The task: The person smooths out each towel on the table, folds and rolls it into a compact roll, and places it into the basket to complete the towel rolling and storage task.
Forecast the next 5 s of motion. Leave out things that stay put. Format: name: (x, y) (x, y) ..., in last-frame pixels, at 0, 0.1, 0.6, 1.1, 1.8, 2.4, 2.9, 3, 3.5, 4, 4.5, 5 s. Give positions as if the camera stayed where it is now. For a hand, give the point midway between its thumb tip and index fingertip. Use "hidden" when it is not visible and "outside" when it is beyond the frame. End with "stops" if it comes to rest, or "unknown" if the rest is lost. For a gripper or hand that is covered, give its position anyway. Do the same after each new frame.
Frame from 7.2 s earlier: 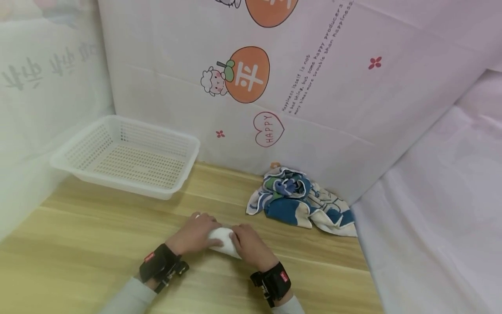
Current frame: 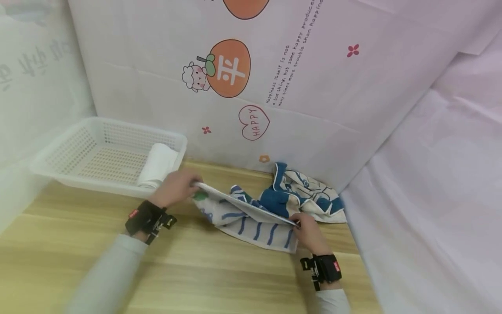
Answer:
blue and green striped towel: (247, 218) (251, 214) (264, 194) (242, 252) (236, 251) (237, 250) (236, 246) (236, 246) (236, 243) (236, 242) (236, 234) (238, 234)
left hand: (207, 188) (205, 177) (202, 169) (179, 259) (204, 220) (198, 222) (199, 217) (200, 216) (201, 214) (200, 213) (204, 208) (201, 192)
right hand: (297, 223) (301, 218) (341, 193) (297, 272) (292, 228) (297, 224) (297, 214) (295, 215) (291, 217) (287, 217) (284, 210) (293, 207)

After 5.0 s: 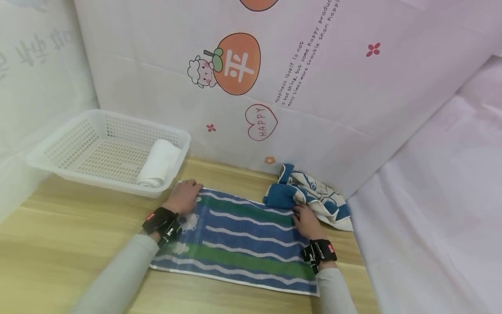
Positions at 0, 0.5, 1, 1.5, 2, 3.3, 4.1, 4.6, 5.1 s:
blue and green striped towel: (239, 239) (238, 243) (241, 243) (246, 232) (246, 228) (246, 238) stops
left hand: (203, 192) (200, 195) (201, 188) (199, 176) (197, 196) (196, 234) (206, 241) (215, 247) (213, 244)
right hand: (297, 212) (299, 218) (308, 213) (319, 207) (323, 225) (306, 252) (295, 252) (277, 259) (287, 256)

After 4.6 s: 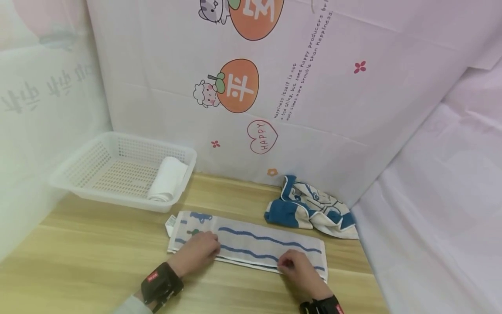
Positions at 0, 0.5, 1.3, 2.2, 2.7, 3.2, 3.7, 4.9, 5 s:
blue and green striped towel: (249, 244) (249, 246) (251, 249) (262, 247) (265, 249) (255, 249) (238, 244) (229, 241) (231, 242)
left hand: (222, 255) (221, 252) (208, 238) (219, 240) (235, 230) (249, 223) (241, 236) (203, 231) (210, 234)
right hand: (283, 267) (293, 263) (320, 261) (341, 244) (332, 223) (284, 213) (235, 232) (256, 244) (256, 246)

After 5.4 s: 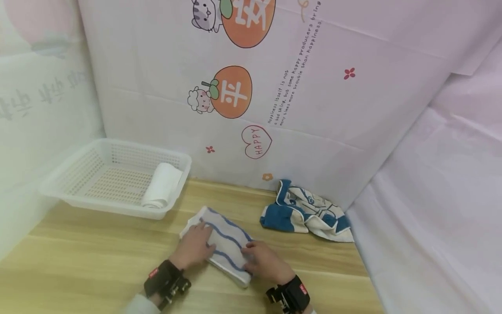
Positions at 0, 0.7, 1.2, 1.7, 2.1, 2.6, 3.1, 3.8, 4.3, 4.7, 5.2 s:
blue and green striped towel: (224, 245) (220, 236) (228, 232) (229, 233) (229, 236) (227, 234) (229, 235) (231, 233) (231, 233) (230, 232) (227, 237)
left hand: (218, 239) (228, 252) (226, 244) (224, 269) (221, 263) (221, 257) (227, 263) (229, 254) stops
right hand: (247, 259) (241, 267) (238, 270) (231, 271) (231, 270) (233, 269) (233, 264) (235, 264) (232, 255) (240, 254) (233, 251)

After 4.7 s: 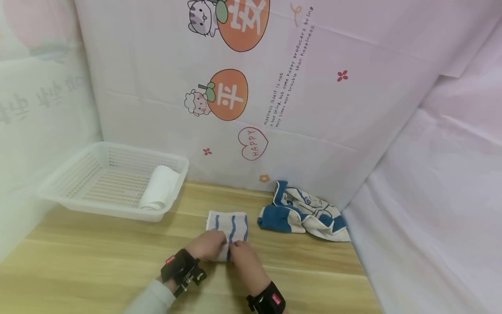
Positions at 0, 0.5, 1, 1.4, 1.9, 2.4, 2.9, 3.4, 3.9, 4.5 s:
blue and green striped towel: (227, 233) (224, 238) (225, 241) (223, 245) (225, 245) (225, 260) (220, 257) (214, 234) (165, 184) (131, 166)
left hand: (226, 248) (226, 251) (226, 248) (225, 251) (228, 238) (228, 254) (221, 259) (214, 238) (165, 192) (132, 169)
right hand: (238, 254) (231, 252) (235, 257) (230, 250) (231, 250) (227, 254) (226, 260) (218, 233) (189, 191) (164, 210)

